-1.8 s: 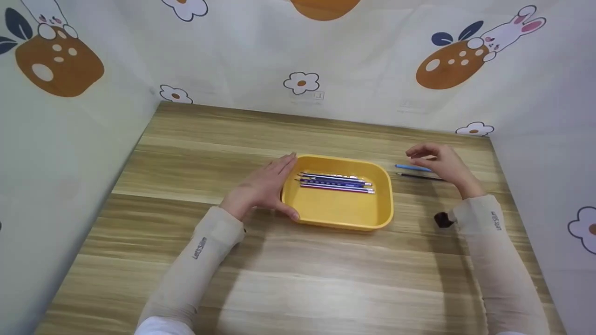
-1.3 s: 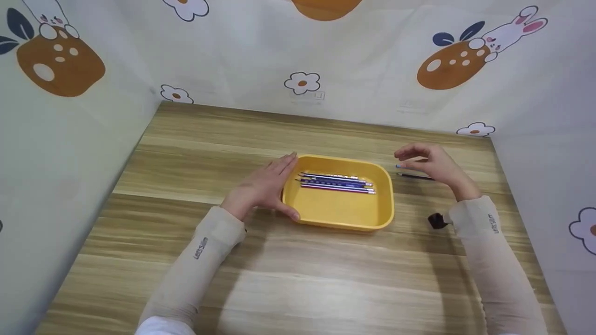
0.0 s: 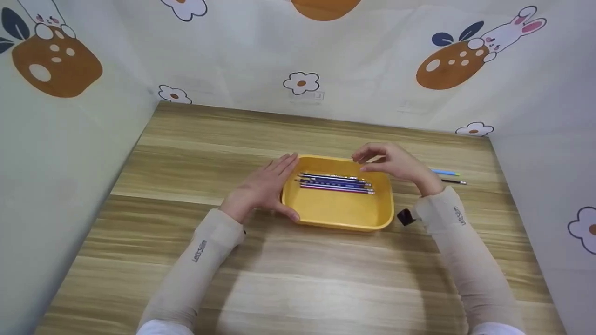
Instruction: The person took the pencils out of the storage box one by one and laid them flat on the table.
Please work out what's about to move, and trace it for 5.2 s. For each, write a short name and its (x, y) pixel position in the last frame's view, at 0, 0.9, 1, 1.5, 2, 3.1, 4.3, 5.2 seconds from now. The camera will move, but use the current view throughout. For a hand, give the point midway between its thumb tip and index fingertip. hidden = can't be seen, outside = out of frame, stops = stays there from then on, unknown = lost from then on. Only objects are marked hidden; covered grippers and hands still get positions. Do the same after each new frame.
red striped pencil: (337, 189) (337, 189) (337, 189) (337, 189) (337, 190) (335, 193) (337, 183) (352, 163)
right hand: (351, 166) (324, 175) (323, 175) (317, 181) (318, 192) (318, 195) (319, 183) (337, 160)

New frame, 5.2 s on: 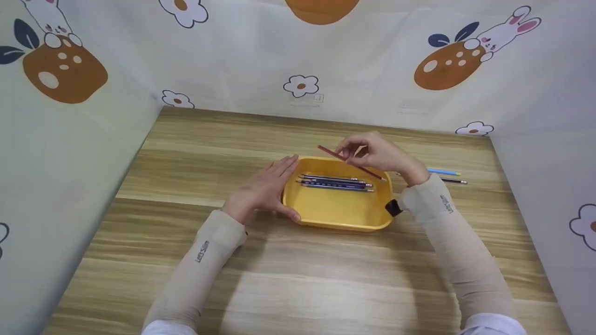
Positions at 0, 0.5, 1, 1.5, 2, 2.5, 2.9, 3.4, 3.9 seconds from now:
red striped pencil: (352, 163) (371, 154) (393, 150) (408, 151) (421, 155) (425, 158) stops
right hand: (337, 161) (357, 152) (380, 151) (396, 151) (407, 156) (408, 161) stops

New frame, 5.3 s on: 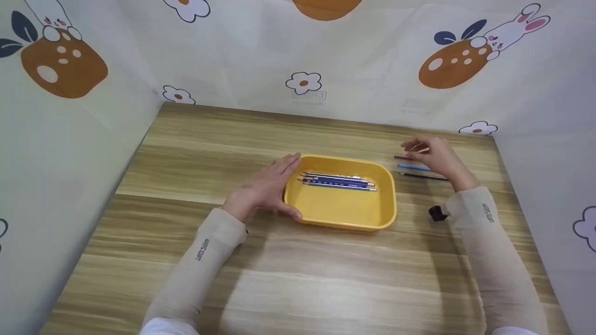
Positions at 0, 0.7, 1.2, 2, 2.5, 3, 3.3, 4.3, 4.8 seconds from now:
right hand: (401, 153) (381, 155) (365, 157) (347, 161) (339, 165) (330, 169) (324, 175) (325, 193) (327, 191)

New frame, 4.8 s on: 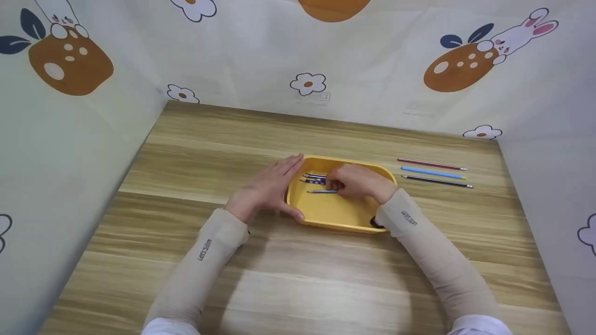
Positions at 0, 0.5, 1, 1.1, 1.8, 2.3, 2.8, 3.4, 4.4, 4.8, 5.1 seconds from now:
teal striped pencil: (342, 192) (342, 191) (342, 187) (342, 186) (344, 179) (351, 174) (364, 170) (387, 169) (430, 178) (436, 184) (438, 188)
right hand: (330, 192) (328, 192) (326, 188) (326, 186) (330, 178) (338, 173) (354, 170) (376, 167) (417, 178) (426, 185) (426, 188)

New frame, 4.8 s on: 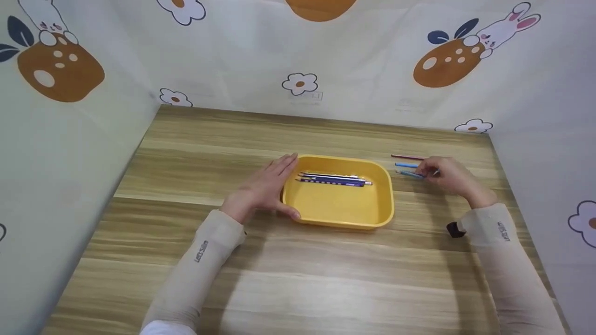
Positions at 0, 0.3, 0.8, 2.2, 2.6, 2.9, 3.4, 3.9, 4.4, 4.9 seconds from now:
right hand: (419, 180) (420, 183) (419, 185) (414, 181) (405, 178) (397, 173) (385, 168) (374, 168) (363, 168) (349, 171)

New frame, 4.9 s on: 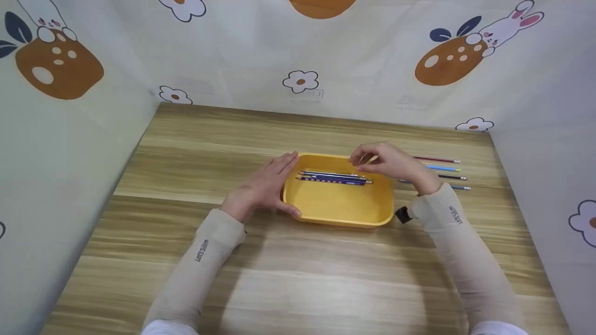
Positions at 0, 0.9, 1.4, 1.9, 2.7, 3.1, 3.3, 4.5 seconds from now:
right hand: (349, 169) (325, 171) (322, 177) (321, 186) stops

